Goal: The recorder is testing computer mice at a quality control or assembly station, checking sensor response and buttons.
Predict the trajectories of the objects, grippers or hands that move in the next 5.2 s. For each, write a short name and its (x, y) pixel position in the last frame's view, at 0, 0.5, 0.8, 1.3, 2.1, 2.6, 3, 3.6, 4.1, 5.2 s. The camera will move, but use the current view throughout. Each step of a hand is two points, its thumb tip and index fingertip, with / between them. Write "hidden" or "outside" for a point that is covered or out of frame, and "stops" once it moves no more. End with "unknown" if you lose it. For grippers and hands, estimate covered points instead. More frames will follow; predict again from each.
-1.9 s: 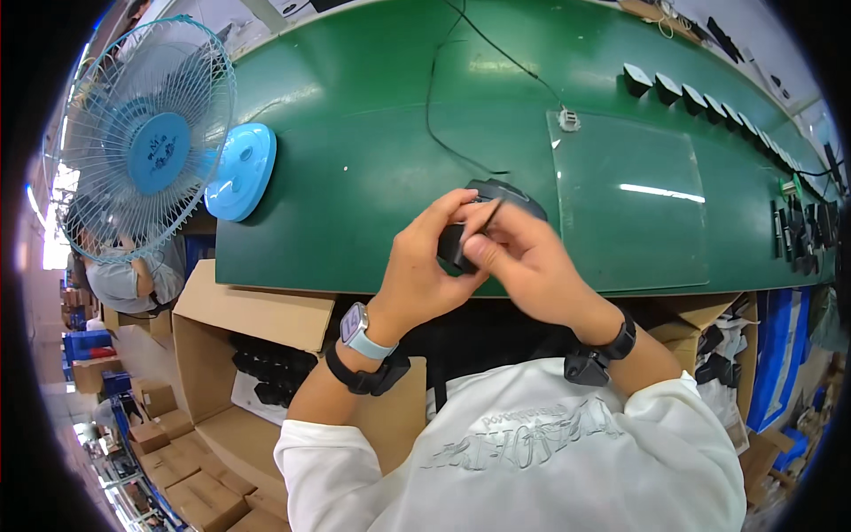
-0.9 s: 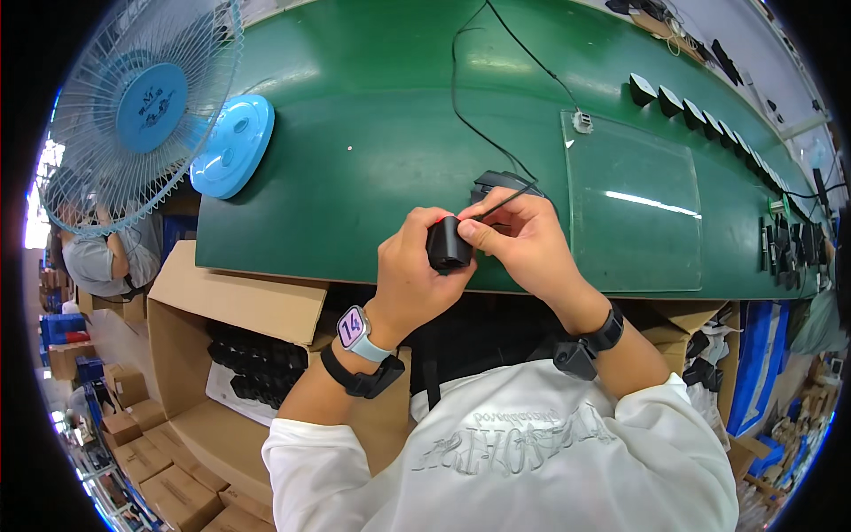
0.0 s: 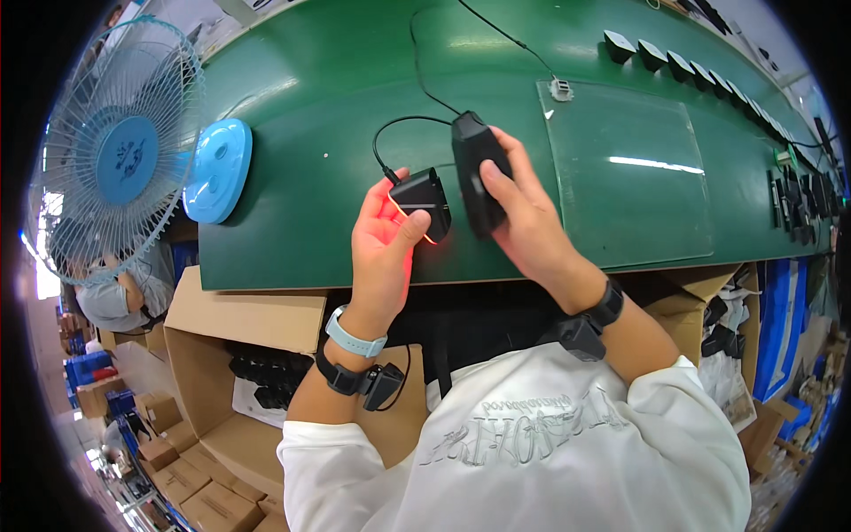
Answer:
black wireless mouse: (479, 173) (447, 199) (466, 210) (493, 192) (508, 185) stops
black mouse charging dock: (423, 203) (412, 217) (397, 204) (393, 223) (404, 230) (358, 291) (219, 387) hidden hidden hidden
black mouse charging dock: (618, 47) (618, 47) (618, 47) (618, 47) (618, 47) hidden hidden hidden hidden (432, 231)
black USB charging cable: (432, 97) (446, 106) (445, 106) (431, 107) (426, 107) (343, 152) (384, 133) (411, 107) (427, 92) (442, 95)
left hand: (428, 211)/(406, 169) (443, 240)/(422, 184) (408, 228)/(399, 182) (421, 245)/(401, 213) (429, 238)/(410, 213) (368, 295)/(336, 292) (227, 378)/(222, 383) (258, 396)/(256, 398) (185, 382)/(181, 387) (475, 258)/(428, 216)
right hand: (485, 163)/(475, 132) (443, 236)/(469, 148) (481, 237)/(468, 172) (499, 230)/(483, 202) (454, 262)/(445, 242) (359, 270)/(362, 259) (472, 187)/(481, 192) (578, 123)/(572, 120) (571, 42)/(576, 40) (458, 219)/(463, 208)

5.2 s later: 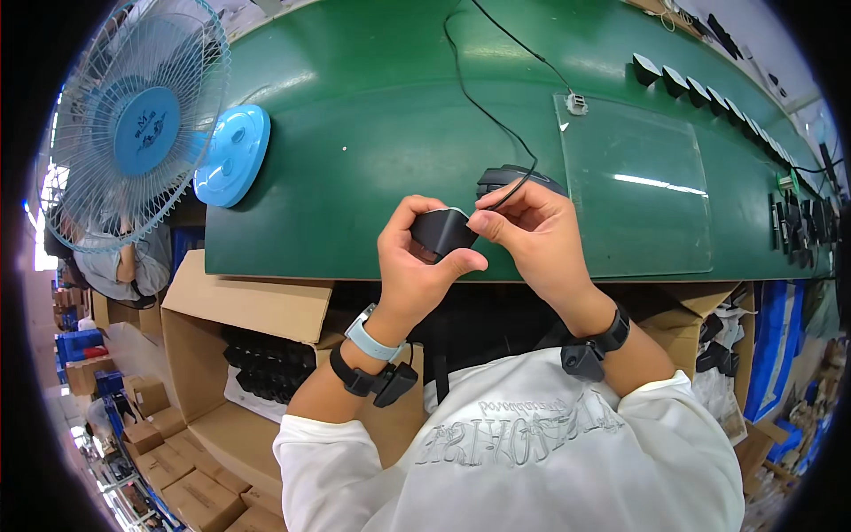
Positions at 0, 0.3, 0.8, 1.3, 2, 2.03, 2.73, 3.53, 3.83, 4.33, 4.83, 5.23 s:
black wireless mouse: (519, 181) (519, 181) (514, 191) (492, 184) (502, 193) (515, 187) (506, 203) (509, 196) stops
black mouse charging dock: (443, 231) (436, 227) (439, 209) (454, 213) (453, 226) (452, 222) (437, 220) (444, 251) (445, 253) (409, 251) (215, 386) (231, 374)
black USB charging cable: (469, 98) (463, 97) (472, 98) (476, 100) (482, 102) (481, 99) (493, 113) (473, 116) (473, 115) (417, 121) (415, 103) (420, 99)
left hand: (489, 257)/(445, 214) (484, 239)/(438, 207) (418, 192)/(452, 188) (460, 224)/(439, 182) (440, 240)/(448, 195) (429, 233)/(448, 196) (460, 245)/(451, 204) (465, 249)/(440, 232) (465, 254)/(441, 233) (402, 270)/(375, 252) (229, 372)/(221, 385) (244, 375)/(234, 373)
right hand: (475, 218)/(480, 209) (462, 210)/(470, 200) (495, 209)/(495, 173) (497, 170)/(486, 139) (500, 225)/(526, 142) (510, 217)/(536, 139) (517, 219)/(508, 181) (451, 252)/(457, 228) (453, 256)/(459, 230) (411, 223)/(413, 219) (479, 285)/(485, 281) (479, 281)/(491, 277)

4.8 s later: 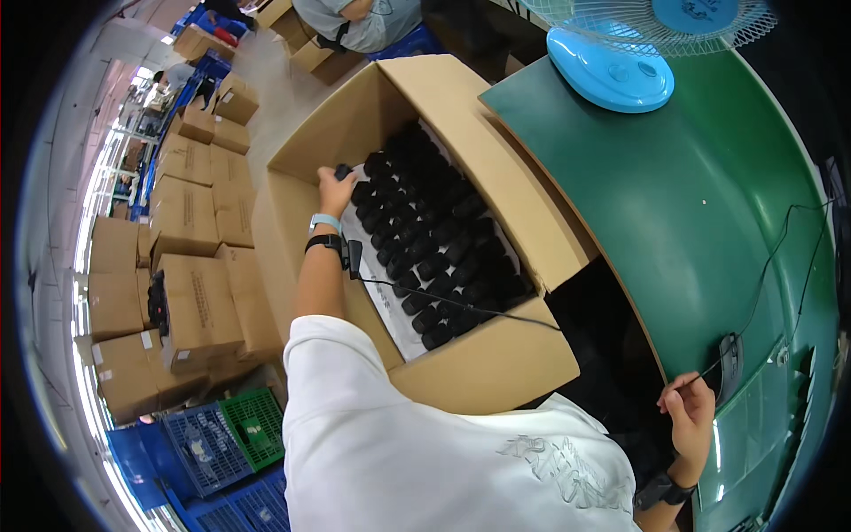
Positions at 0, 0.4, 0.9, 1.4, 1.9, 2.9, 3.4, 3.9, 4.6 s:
black mouse charging dock: hidden hidden hidden hidden (673, 322) (667, 326) (670, 277) (674, 323) (658, 274)
black USB charging cable: (767, 263) (764, 257) (763, 251) (763, 247) (806, 325) (788, 319) (779, 314) (787, 311) (777, 310)
left hand: (355, 171)/(334, 171) (355, 182)/(347, 171) (344, 181)/(338, 185) (547, 143)/(542, 141) (716, 374)/(761, 348) (700, 384)/(718, 349) (719, 330)/(714, 311) (712, 370)/(722, 328) (698, 338)/(715, 305)
right hand: (666, 390)/(667, 389) (663, 384)/(666, 389) (686, 414)/(689, 416) (801, 340)/(805, 343) (744, 377)/(741, 369) (729, 363)/(730, 357) (706, 376)/(741, 353) (747, 381)/(759, 346) (698, 389)/(739, 364)

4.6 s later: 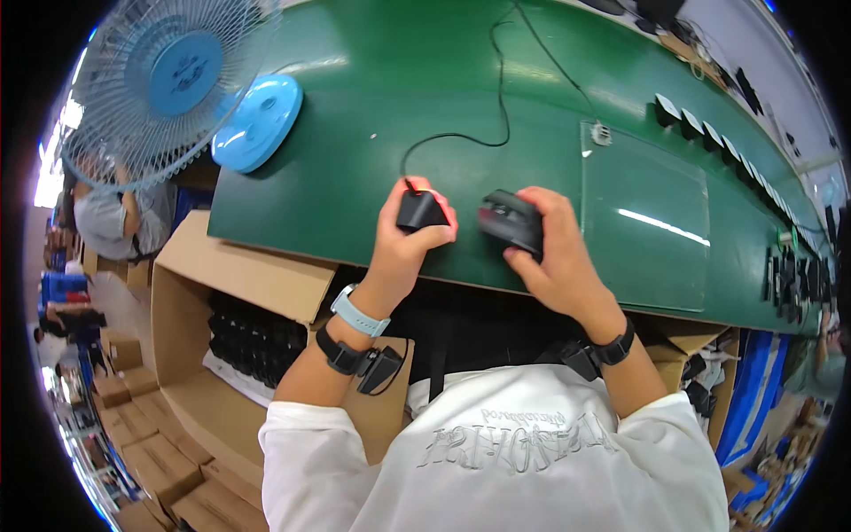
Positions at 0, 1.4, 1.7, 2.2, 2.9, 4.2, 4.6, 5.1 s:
black wireless mouse: (515, 222) (535, 207) stops
black mouse charging dock: (422, 211) (434, 240) (436, 237) (488, 262) (327, 414) hidden hidden hidden
black mouse charging dock: (668, 110) (668, 110) (668, 110) (668, 110) (668, 110) (668, 110) (593, 167) (452, 270)
black USB charging cable: (505, 120) (498, 102) (498, 96) (484, 98) hidden (490, 107) (505, 97) (483, 124)
left hand: (447, 231)/(435, 193) (451, 242)/(432, 224) (457, 237)/(436, 219) (481, 266)/(467, 243) (336, 426)/(327, 421) (321, 430)/(311, 430) (239, 348)/(226, 363) (502, 285)/(471, 202)
right hand: (514, 257)/(519, 199) (462, 274)/(463, 232) (463, 269)/(464, 226) (492, 238)/(486, 227) (497, 253)/(496, 247) (503, 299)/(504, 304) (628, 99)/(633, 96) (482, 297)/(485, 287)

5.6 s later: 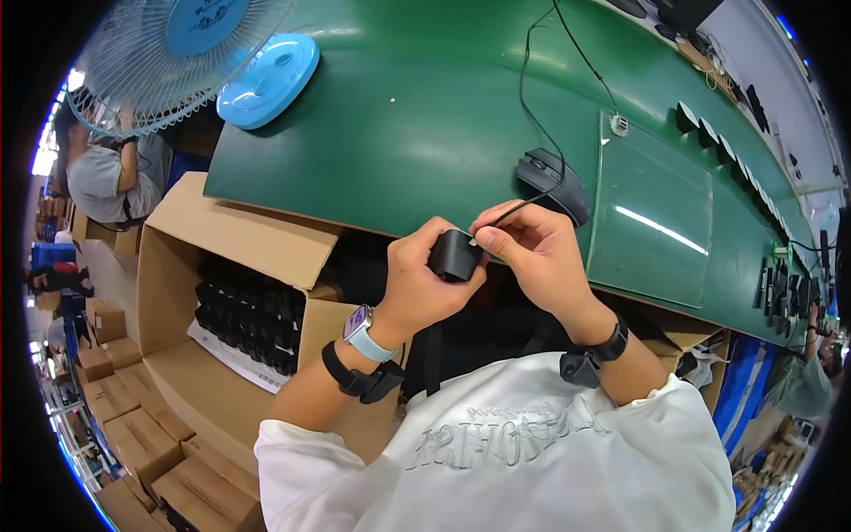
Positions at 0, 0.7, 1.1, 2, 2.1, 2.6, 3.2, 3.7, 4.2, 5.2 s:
black wireless mouse: (555, 185) (555, 185) (552, 181) (503, 209) (522, 202) (556, 177) stops
black mouse charging dock: (455, 255) (450, 249) (427, 204) (417, 207) (405, 212) (412, 220) (411, 222) (415, 228) (468, 244) (312, 383)
black USB charging cable: (527, 109) (527, 110) (522, 136) (514, 132) (489, 118) (477, 123) (467, 118) (484, 120) (465, 135) (473, 117)
left hand: (481, 259)/(460, 246) (475, 245)/(461, 219) (400, 191)/(431, 169) (408, 213)/(425, 178) (410, 217)/(413, 185) (432, 243)/(411, 221) (428, 246)/(407, 217) (441, 249)/(422, 223) (425, 286)/(408, 265) (311, 396)/(299, 391)
right hand: (481, 233)/(477, 227) (473, 234)/(481, 225) (542, 194)/(558, 150) (499, 242)/(518, 177) (521, 227)/(535, 172) (523, 213)/(524, 188) (479, 239)/(478, 228) (475, 250)/(476, 231) (434, 262)/(434, 251) (492, 245)/(490, 242)

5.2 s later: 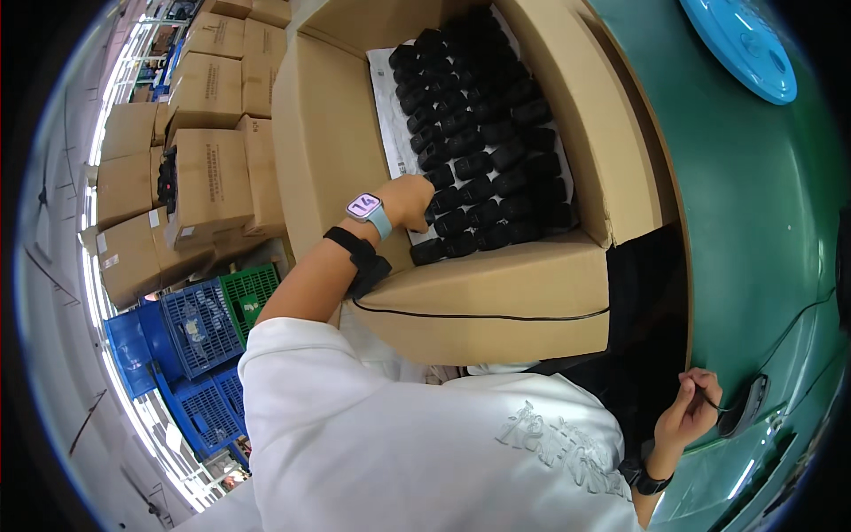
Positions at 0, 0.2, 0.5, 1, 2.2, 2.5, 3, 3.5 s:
black mouse charging dock: (783, 462) (783, 462) (783, 462) (783, 462) (644, 323) (645, 318) (690, 276) (678, 301)
black USB charging cable: (787, 330) (787, 329) (791, 328) (796, 327) (795, 385) (795, 381) stops
left hand: (420, 227)/(415, 209) (419, 239)/(416, 219) (429, 237)/(416, 217) (484, 145)/(457, 143) (676, 404)/(691, 382) (681, 403)/(694, 380) (741, 336)/(748, 334) (705, 395)/(737, 342)
right hand: (690, 379)/(693, 377) (689, 381)/(693, 378) (686, 373)/(688, 371) (790, 426)/(791, 425) (709, 397)/(711, 387) (706, 389)/(709, 382) (737, 405)/(768, 405) (734, 408)/(766, 382)

